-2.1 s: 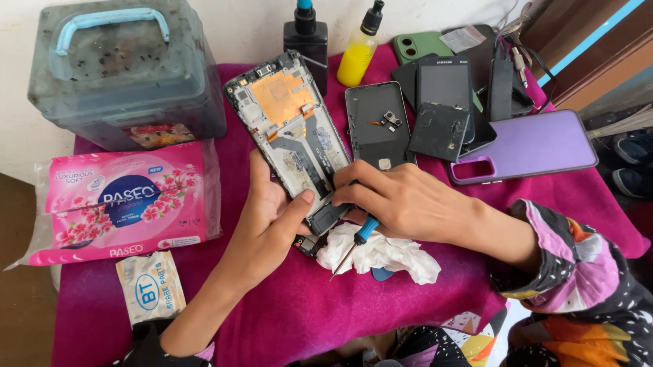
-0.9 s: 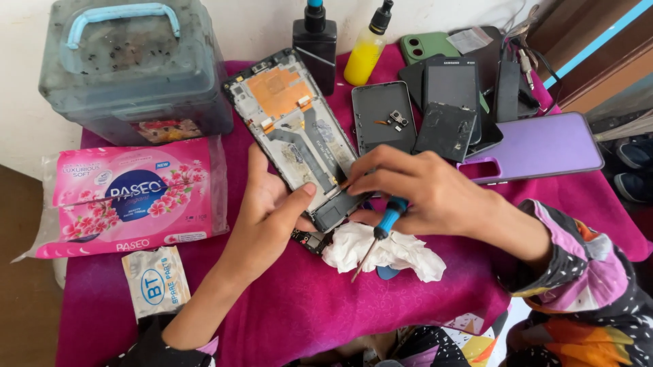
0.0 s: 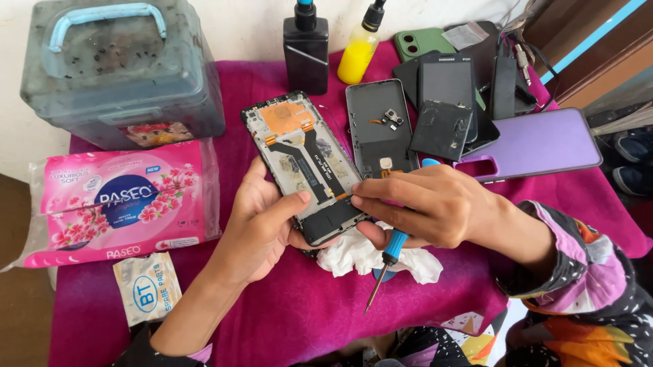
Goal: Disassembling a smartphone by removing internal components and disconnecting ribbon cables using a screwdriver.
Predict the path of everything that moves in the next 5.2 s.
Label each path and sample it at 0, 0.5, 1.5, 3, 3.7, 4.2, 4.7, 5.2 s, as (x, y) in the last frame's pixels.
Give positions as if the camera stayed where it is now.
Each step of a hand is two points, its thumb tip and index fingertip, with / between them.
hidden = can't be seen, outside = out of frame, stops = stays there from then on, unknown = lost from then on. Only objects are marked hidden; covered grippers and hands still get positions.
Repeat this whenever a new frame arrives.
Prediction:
opened smartphone frame with ribbon cables: (305, 166) (301, 163) (282, 146) (286, 156) (298, 169) (282, 162) stops
blue-handled screwdriver: (394, 246) (385, 248) (415, 133) (363, 223) stops
thin metal pry rod: hidden hidden (448, 216) (448, 216) (443, 225) (379, 206) (366, 205) (360, 206)
left hand: (311, 191)/(302, 152) (312, 192)/(296, 143) (300, 180)/(266, 131) (302, 185)/(274, 134) (317, 197)/(298, 147) (321, 192)/(272, 136) (325, 198)/(274, 141) (327, 202)/(276, 146)
right hand: (362, 223)/(361, 202) (362, 227)/(358, 197) (416, 156)/(387, 143) (436, 239)/(436, 223) (460, 237)/(448, 227) (395, 201)/(390, 199) (385, 217)/(382, 213) (387, 218)/(382, 218)

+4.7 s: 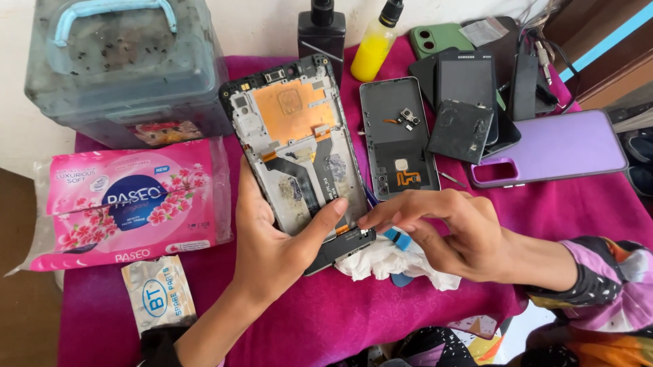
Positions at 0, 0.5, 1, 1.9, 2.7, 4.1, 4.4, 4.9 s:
opened smartphone frame with ribbon cables: (298, 163) (300, 164) (304, 166) (322, 176) (305, 166) (307, 172) (305, 180) (304, 182)
thin metal pry rod: (398, 217) (390, 218) (383, 218) (395, 217) (430, 173) (447, 175) (453, 183) (367, 261)
left hand: (342, 202)/(288, 142) (344, 206)/(291, 147) (347, 207)/(300, 153) (354, 213)/(312, 168) (347, 213)/(288, 149) (340, 200)/(290, 143) (318, 182)/(302, 150) (312, 178)/(300, 153)
right hand: (406, 224)/(403, 219) (408, 224)/(403, 224) (405, 226)/(397, 224) (383, 221)/(377, 217) (415, 184)/(402, 181) (396, 217)/(383, 183) (461, 200)/(419, 188) (412, 278)/(382, 276)

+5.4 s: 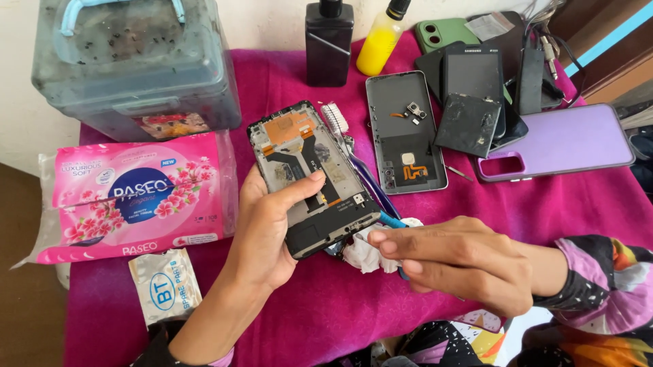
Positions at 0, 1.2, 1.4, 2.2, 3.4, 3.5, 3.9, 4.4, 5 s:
left hand: (322, 173)/(309, 148) (322, 176)/(290, 143) (322, 177)/(288, 142) (316, 176)/(279, 141) (314, 179)/(284, 143) stops
right hand: (428, 280)/(410, 271) (381, 307)/(369, 300) (369, 316)/(354, 302) (393, 290)/(369, 285) (401, 288)/(376, 278) (394, 290)/(373, 284) (400, 289)/(377, 281) (401, 292)/(380, 290) (407, 293)/(385, 292)

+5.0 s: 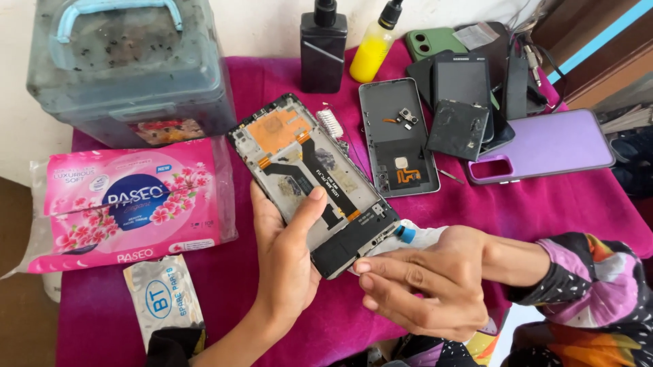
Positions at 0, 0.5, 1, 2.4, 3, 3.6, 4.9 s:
opened smartphone frame with ribbon cables: (312, 185) (324, 192) (312, 187) (305, 191) (312, 190) (337, 201) (317, 175)
thin metal pry rod: hidden (381, 265) (397, 235) hidden (408, 241) hidden (412, 220)
left hand: (316, 191)/(280, 152) (323, 197)/(301, 161) (308, 188)/(290, 161) (315, 197)/(283, 162) (313, 192)/(301, 162) (340, 200)/(342, 186) (341, 210)/(295, 148)
right hand: (400, 296)/(379, 296) (400, 311)/(381, 314) (421, 273)/(414, 263) (402, 249)/(397, 254) (467, 270)/(430, 267) (469, 285)/(439, 286) (452, 271)/(449, 256)

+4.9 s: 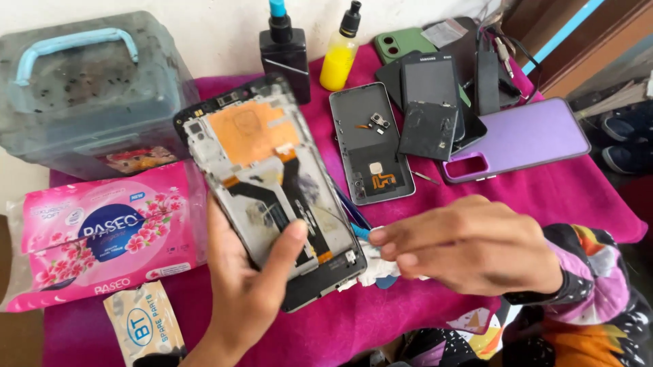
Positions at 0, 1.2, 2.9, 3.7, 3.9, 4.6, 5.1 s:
opened smartphone frame with ribbon cables: (273, 192) (243, 199) hidden (296, 217) (294, 216) (303, 216) (311, 211)
thin metal pry rod: (365, 231) (421, 251) (386, 255) (389, 246) (390, 244) (389, 263) (386, 260)
left hand: (299, 225)/(251, 166) (289, 248)/(201, 187) unknown
right hand: (407, 280)/(400, 266) (398, 263)/(383, 245) (372, 254)/(349, 255) (377, 247)/(354, 258) (377, 248)/(354, 260) (376, 271)/(349, 267) (375, 258)/(356, 267)

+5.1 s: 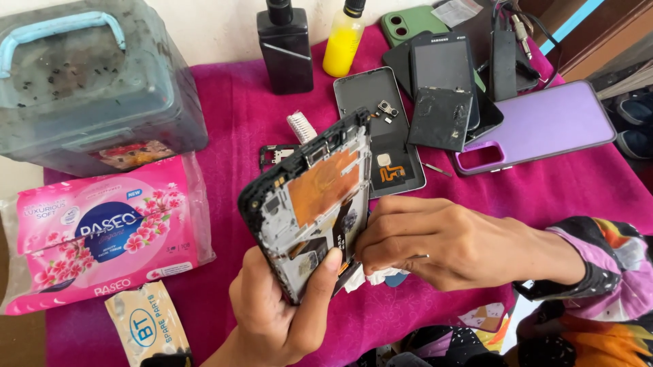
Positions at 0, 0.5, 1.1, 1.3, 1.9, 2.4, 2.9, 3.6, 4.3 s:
opened smartphone frame with ribbon cables: (314, 207) (305, 207) (308, 207) (310, 208) (237, 203) (279, 201) (263, 194) (285, 190) (286, 184)
thin metal pry rod: (396, 260) (396, 259) (399, 258) (397, 256) (424, 190) (408, 205) (411, 222) (546, 168) (385, 228)
left hand: (333, 262)/(292, 267) (330, 262)/(285, 265) (332, 262)/(293, 267) (333, 260)/(292, 271) (299, 255)/(197, 198) (318, 252)/(257, 204) (309, 243)/(249, 204) (324, 247)/(276, 250) (317, 239)/(280, 243)
right hand: (384, 257)/(364, 267) (380, 265)/(360, 268) (382, 262)/(365, 276) (382, 263)/(367, 275) (412, 192)/(387, 198) (366, 234)/(360, 212) (383, 236)/(389, 228) (550, 186)/(489, 159) (383, 246)/(372, 222)

